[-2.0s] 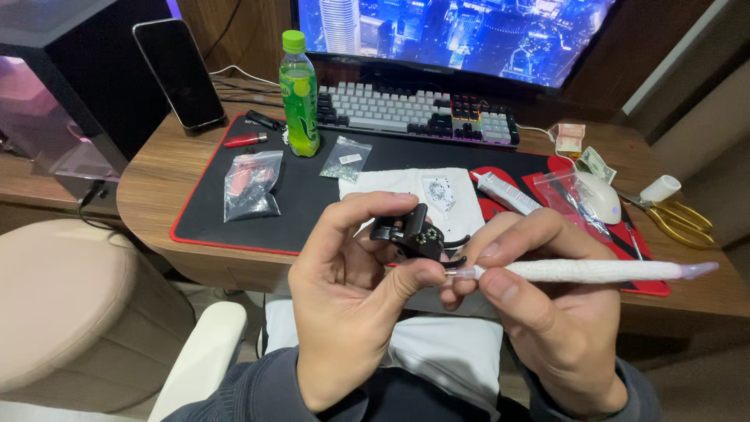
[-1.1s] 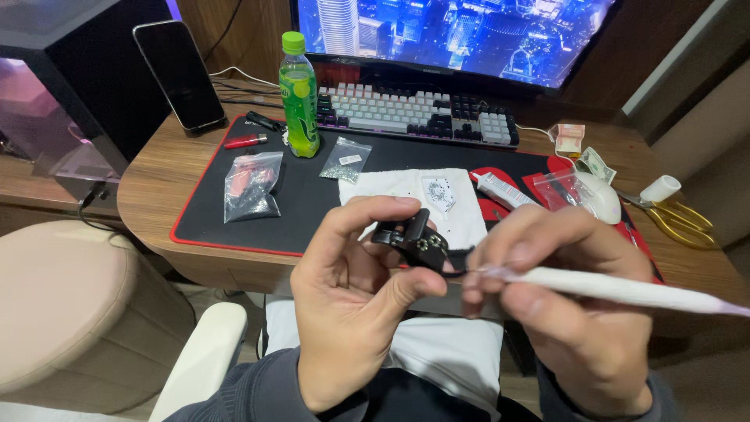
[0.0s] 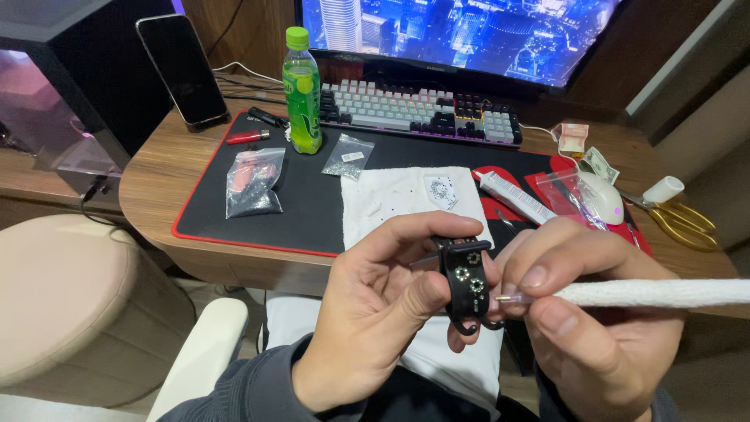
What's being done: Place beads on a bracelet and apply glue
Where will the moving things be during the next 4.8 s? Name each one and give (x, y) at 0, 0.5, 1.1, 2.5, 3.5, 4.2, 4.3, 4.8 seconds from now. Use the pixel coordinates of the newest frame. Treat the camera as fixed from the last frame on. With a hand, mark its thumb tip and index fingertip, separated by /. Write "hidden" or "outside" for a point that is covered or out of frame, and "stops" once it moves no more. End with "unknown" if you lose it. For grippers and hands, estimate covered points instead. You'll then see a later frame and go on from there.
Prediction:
black claw clip with rhinestones: (465, 279) (462, 275) (386, 202) (407, 218) (413, 222) (447, 248) stops
white rhinestone picker pen: (645, 293) (643, 279) (520, 166) (473, 165) (478, 162) (643, 241) (638, 246) (634, 260)
left hand: (441, 288)/(473, 225) (436, 281)/(472, 224) (361, 192)/(388, 147) (387, 207)/(409, 167) (394, 209)/(417, 175) (425, 245)/(450, 204) stops
right hand: (546, 305)/(538, 286) (542, 297)/(535, 276) (473, 165)/(479, 165) (443, 178)/(444, 182) (444, 171)/(443, 177) (557, 241)/(535, 239) (551, 244)/(531, 241) (531, 244)/(521, 252)

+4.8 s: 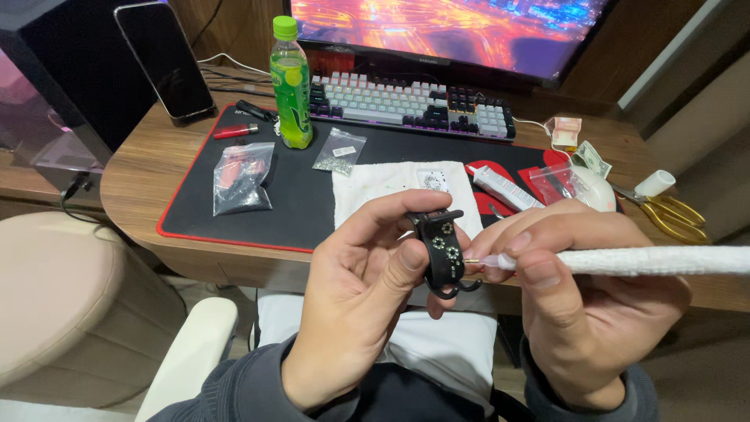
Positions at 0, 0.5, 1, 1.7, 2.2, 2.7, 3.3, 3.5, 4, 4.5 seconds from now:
black claw clip with rhinestones: (443, 250) (444, 251) (443, 250) (442, 250) (444, 251) (440, 251) (380, 215) (358, 197) (373, 202) (381, 204)
white rhinestone picker pen: (633, 260) (630, 267) (631, 267) (631, 267) (631, 257) (648, 246) (508, 147) (487, 156) (478, 155) (461, 158)
left hand: (421, 249)/(444, 202) (422, 252)/(446, 205) (420, 251)/(442, 205) (420, 251)/(443, 205) (420, 251)/(444, 205) (415, 247)/(452, 196) (353, 199)/(390, 153) (330, 180)/(367, 138) (345, 188)/(378, 149) (355, 189)/(386, 155)
right hand: (526, 244)/(515, 252) (531, 252)/(520, 254) (522, 250)/(511, 257) (520, 248)/(508, 257) (531, 247)/(520, 249) (566, 234)/(550, 238) (471, 145)/(469, 153) (452, 163)/(452, 168) (447, 161)/(449, 169) (434, 170)/(435, 175)

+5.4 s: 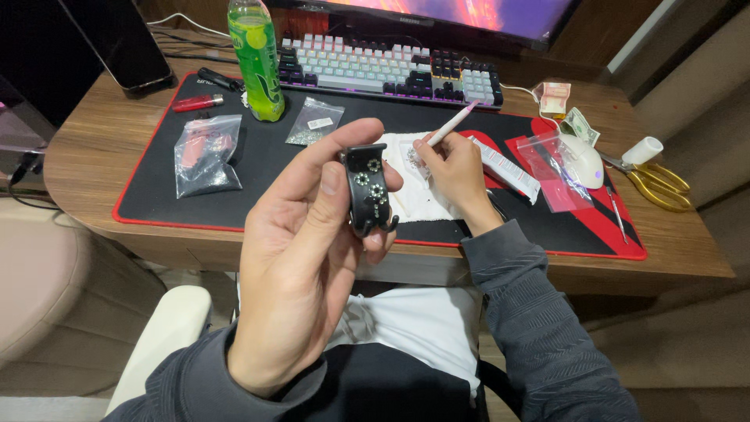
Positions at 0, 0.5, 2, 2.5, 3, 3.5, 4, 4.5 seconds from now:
black claw clip with rhinestones: (368, 188) (369, 182) (426, 227) stops
white rhinestone picker pen: (446, 128) (484, 104) (659, 191) (639, 198) (633, 238) (631, 240) stops
left hand: (337, 170)/(375, 130) (338, 169)/(370, 129) (405, 246)/(425, 168) (412, 248)/(429, 171) stops
right hand: (416, 142)/(419, 149) (451, 106)/(450, 110) (602, 203)/(558, 213) (566, 208)/(537, 209) (556, 236)/(536, 226) (551, 237)/(535, 225) (545, 232)/(533, 224) (551, 237)/(538, 227)

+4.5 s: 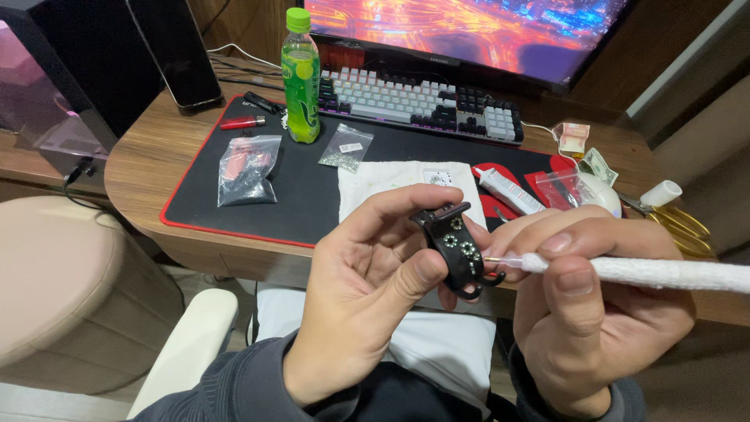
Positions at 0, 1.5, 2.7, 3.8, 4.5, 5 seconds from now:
black claw clip with rhinestones: (455, 246) (454, 261) (464, 272) (445, 239) (451, 259) (450, 262)
white rhinestone picker pen: (635, 272) (645, 285) (642, 303) (622, 265) (636, 304) (630, 337)
left hand: (442, 260)/(454, 198) (438, 275)/(448, 204) (442, 280)/(468, 218) (427, 249)/(451, 196) (429, 261)/(455, 203) (425, 265)/(458, 209)
right hand: (564, 260)/(553, 252) (576, 282)/(558, 263) (583, 295)/(559, 276) (530, 255)/(523, 245) (546, 287)/(536, 270) (538, 317)/(530, 291)

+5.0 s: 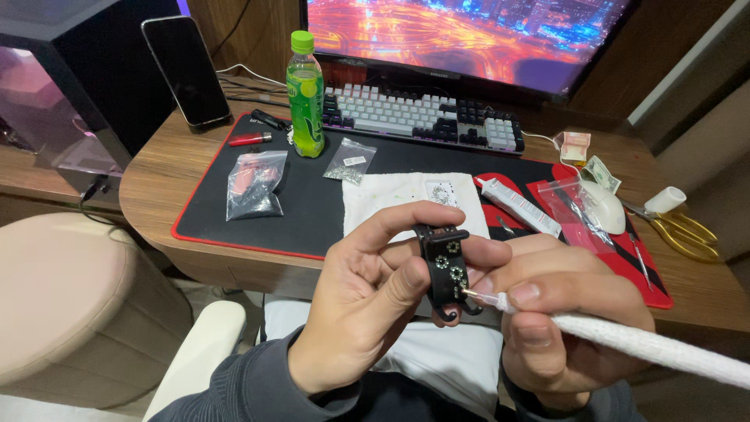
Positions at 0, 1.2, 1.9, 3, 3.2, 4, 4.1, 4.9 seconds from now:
black claw clip with rhinestones: (446, 268) (450, 273) (451, 276) (444, 251) (442, 246) (395, 202) (395, 202) (401, 210)
white rhinestone picker pen: (621, 338) (626, 335) (627, 335) (614, 239) (604, 223) (500, 162) (493, 166) (471, 168)
left hand: (421, 271)/(455, 217) (425, 275)/(457, 219) (426, 276)/(462, 222) (422, 245)/(461, 195) (420, 237)/(455, 191) (385, 198)/(397, 174) (385, 197)/(397, 174) (391, 203)/(403, 181)
right hand: (532, 320)/(525, 295) (543, 320)/(533, 297) (545, 323)/(536, 299) (566, 247)/(539, 244) (564, 227)/(535, 228) (465, 173)/(463, 172) (461, 178)/(459, 179) (446, 181)/(446, 183)

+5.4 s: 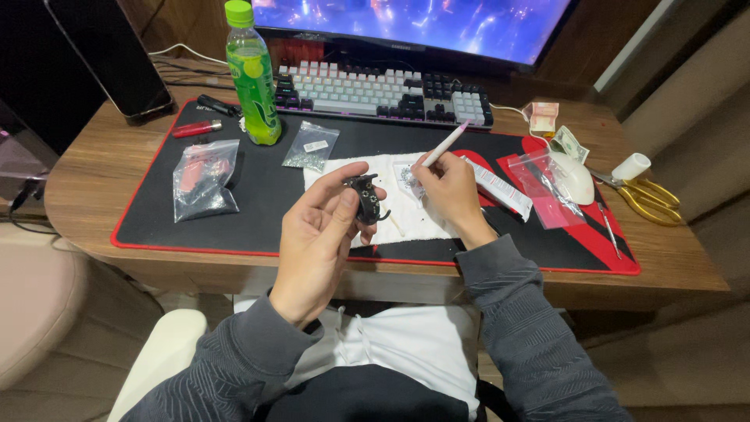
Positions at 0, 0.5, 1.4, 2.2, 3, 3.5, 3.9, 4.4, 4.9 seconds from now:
white rhinestone picker pen: (439, 149) (440, 149) (458, 146) (456, 144) (444, 149) (449, 147) (437, 162) (440, 163) (443, 166)
right hand: (415, 167)/(415, 169) (416, 166)/(416, 168) (433, 167)/(431, 169) (428, 158)/(428, 161) (417, 160)/(417, 163) (421, 153)/(416, 154) (418, 158)/(410, 160) (423, 155)/(413, 159) (425, 155)/(416, 154)

